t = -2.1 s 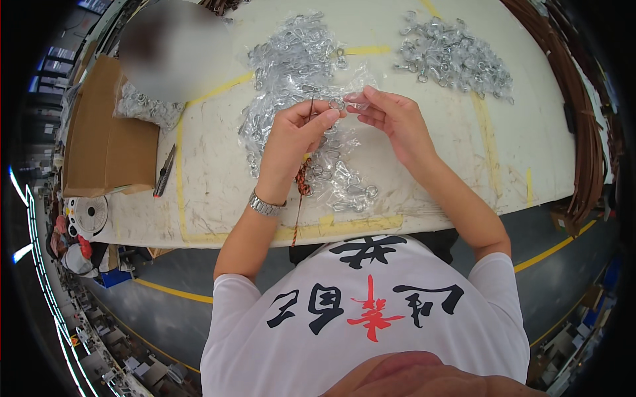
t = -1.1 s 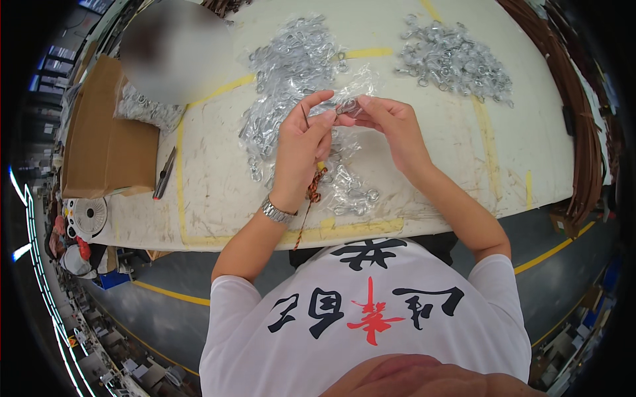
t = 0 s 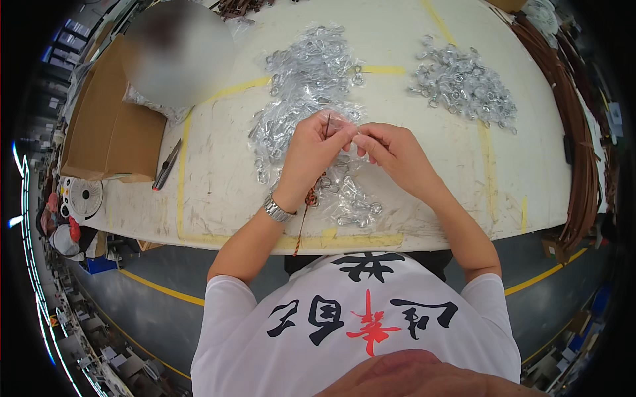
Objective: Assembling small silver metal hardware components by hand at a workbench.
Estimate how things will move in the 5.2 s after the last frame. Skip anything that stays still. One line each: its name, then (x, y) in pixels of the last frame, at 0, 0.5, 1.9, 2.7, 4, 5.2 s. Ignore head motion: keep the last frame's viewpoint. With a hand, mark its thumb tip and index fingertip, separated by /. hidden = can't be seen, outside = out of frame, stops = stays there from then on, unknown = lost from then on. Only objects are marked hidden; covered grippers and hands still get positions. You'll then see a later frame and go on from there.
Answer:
awl with yellow handle and braided cord: (319, 164) (320, 178) (307, 155) (301, 158) (330, 164) (336, 175)
silver snap hook with clear sleeve: (355, 136) (367, 148) hidden hidden hidden hidden
silver snap hook with clear sleeve: hidden hidden hidden (372, 106) (378, 123) (369, 131)
left hand: (355, 130)/(354, 131) (360, 143)/(362, 141) (332, 111)/(343, 115) (333, 103)/(337, 99) (364, 128)/(365, 136) (364, 140)/(370, 137)
right hand: (360, 139)/(358, 149) (372, 146)/(362, 160) (433, 86)/(426, 62) (374, 111)/(378, 103) (391, 113)/(385, 115) (381, 114)/(369, 116)

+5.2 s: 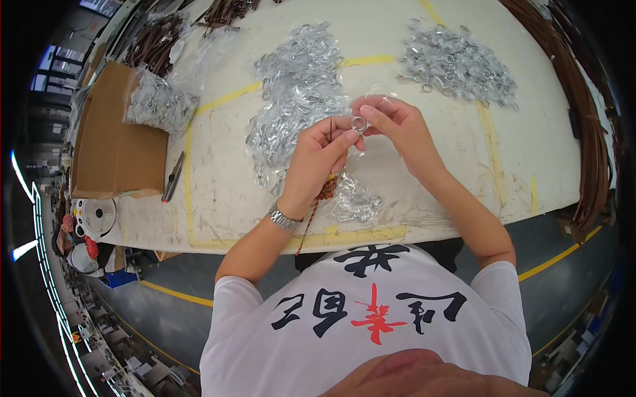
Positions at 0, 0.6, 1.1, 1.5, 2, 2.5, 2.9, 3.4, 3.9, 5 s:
awl with yellow handle and braided cord: (331, 171) (315, 163) (316, 167) (322, 169) (331, 174) (309, 163) (318, 167) (317, 164) (312, 177) (297, 144)
silver snap hook with clear sleeve: (359, 123) (342, 115) (345, 113) (355, 119) (355, 123) (360, 130) (361, 142) (350, 133) (354, 128) hidden
left hand: (355, 133)/(362, 129) (337, 120)/(341, 118) (330, 116)/(336, 112) (346, 126)/(349, 109) (348, 126)/(352, 110) (333, 119)/(345, 112) (348, 129)/(350, 129) (340, 122)/(339, 124) (348, 137)/(363, 120) (302, 95)/(316, 94)
right hand: (368, 104)/(357, 108) (377, 95)/(363, 114) (373, 101)/(359, 114) (375, 100)/(360, 109) (365, 111)/(349, 121) (364, 111)/(349, 133) (358, 126)/(354, 148) (356, 137)/(357, 133) (365, 126)/(360, 125) (327, 101)/(331, 90)

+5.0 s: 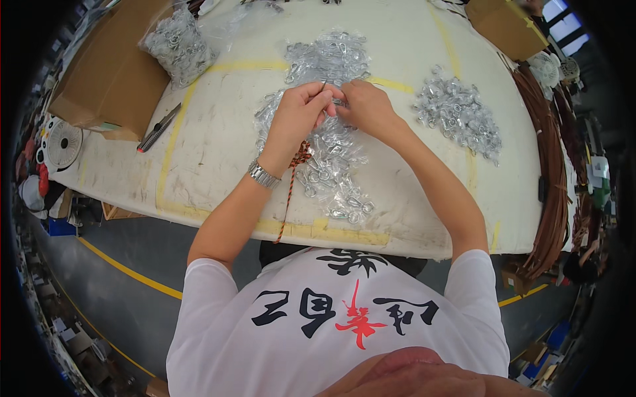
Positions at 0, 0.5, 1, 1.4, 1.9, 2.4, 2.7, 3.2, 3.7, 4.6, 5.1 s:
awl with yellow handle and braided cord: (306, 136) (300, 132) (303, 146) (314, 149) (320, 154) (322, 162) (328, 167) (327, 165) (322, 155) (324, 157) (324, 160)
silver snap hook with clear sleeve: (338, 103) (349, 96) (356, 124) (363, 129) (365, 129) (369, 129) (373, 134) (370, 133) (362, 123) stops
left hand: (330, 93)/(341, 97) (320, 88)/(331, 90) (348, 111)/(343, 119) (350, 112)/(343, 135) (358, 126)/(357, 129) (363, 138)/(362, 134) (372, 136)/(372, 145) (366, 137)/(368, 137) (358, 122)/(361, 123) (354, 118)/(355, 117) (354, 120)/(355, 121)
right hand: (338, 108)/(345, 99) (348, 103)/(354, 98) (363, 127)/(354, 136) (374, 129)/(364, 123) (378, 123)/(369, 118) (384, 122)/(380, 120) (386, 121)/(385, 122) (385, 119)/(368, 120) (399, 113)/(380, 116) (394, 115)/(376, 114) (393, 115)/(377, 117)

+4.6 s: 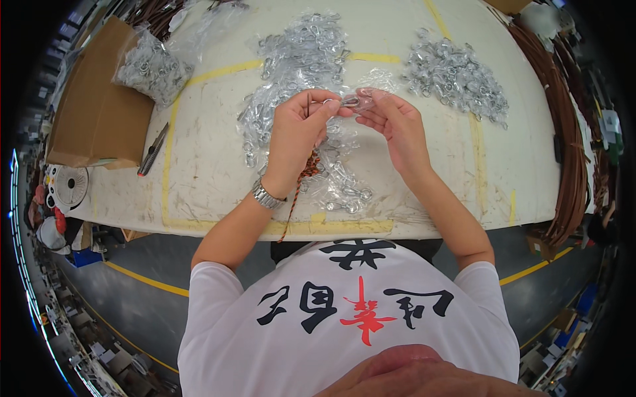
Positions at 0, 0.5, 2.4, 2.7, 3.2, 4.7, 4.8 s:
silver snap hook with clear sleeve: (349, 101) (350, 105) (363, 116) (352, 130) (346, 124) (346, 121) (352, 121)
left hand: (337, 101)/(340, 100) (338, 103)/(340, 104) (347, 111)/(356, 102) (344, 117)/(352, 117) (344, 115)/(340, 117) (326, 106)/(339, 96) (338, 123)/(354, 104)
right hand: (382, 90)/(363, 92) (382, 90)/(365, 95) (369, 100)/(349, 111) (356, 122)/(350, 144) (349, 129)/(352, 124) (359, 121)/(351, 130) (359, 122)/(354, 131)

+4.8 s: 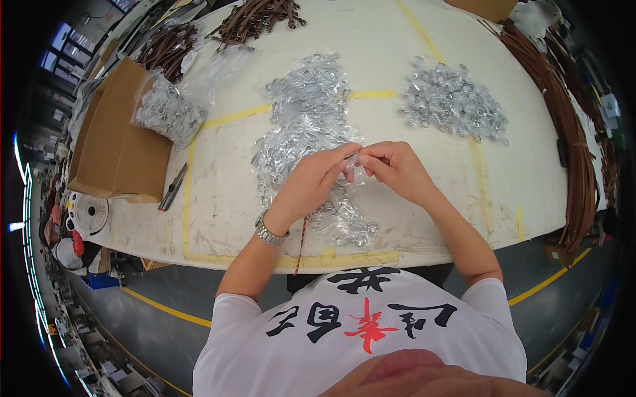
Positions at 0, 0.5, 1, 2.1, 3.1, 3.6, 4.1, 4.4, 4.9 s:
awl with yellow handle and braided cord: (314, 197) (319, 202) (318, 182) (312, 184) (311, 193) (315, 193) (312, 176) (332, 196) (338, 200)
silver snap hook with clear sleeve: (355, 161) (354, 155) (411, 95) hidden hidden hidden hidden hidden hidden
silver snap hook with clear sleeve: hidden hidden hidden (351, 154) (354, 168) (356, 170) (364, 152) (353, 153) (367, 155)
left hand: (342, 164)/(356, 144) (349, 161)/(359, 145) (331, 138)/(344, 140) (345, 145)/(343, 154) (347, 155)/(344, 158) (353, 158)/(345, 159) (331, 141)/(332, 144) (357, 156)/(360, 147) (364, 160)/(370, 158)
right hand: (362, 161)/(357, 169) (361, 157)/(355, 168) (414, 99)/(408, 86) (357, 155)/(358, 165) (354, 174)/(360, 181) (360, 179)/(358, 191) (364, 141)/(350, 156) (364, 140)/(346, 148) (375, 139)/(356, 147)

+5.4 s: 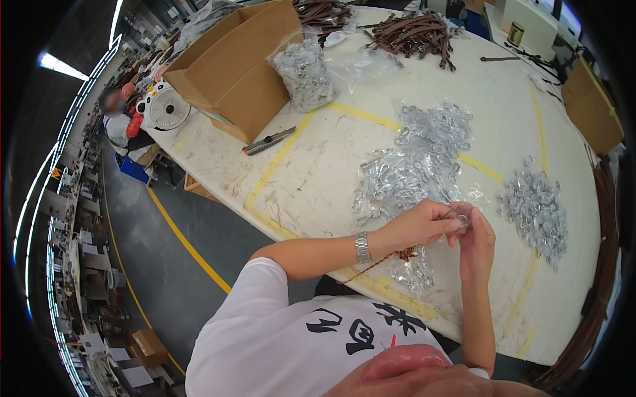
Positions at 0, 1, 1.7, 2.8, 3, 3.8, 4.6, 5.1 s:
awl with yellow handle and braided cord: (414, 242) (415, 225) (414, 223) (411, 227) (413, 229) (419, 238) (410, 228) (410, 227)
silver snap hook with clear sleeve: (461, 220) (449, 210) (455, 206) (452, 206) (454, 204) (459, 205) (446, 220) (445, 216)
left hand: (459, 223)/(457, 233) (449, 202)/(450, 207) (448, 203)/(449, 203) (446, 200)/(448, 200) (447, 201)/(449, 201) (452, 210)/(456, 197) (449, 213)/(447, 212) (448, 208)/(446, 208)
right hand: (478, 209)/(460, 203) (483, 205)/(469, 201) (487, 206)/(468, 202) (485, 207)/(467, 201) (482, 206)/(467, 199) (465, 208)/(457, 193) (450, 221)/(447, 205) (446, 225)/(446, 220)

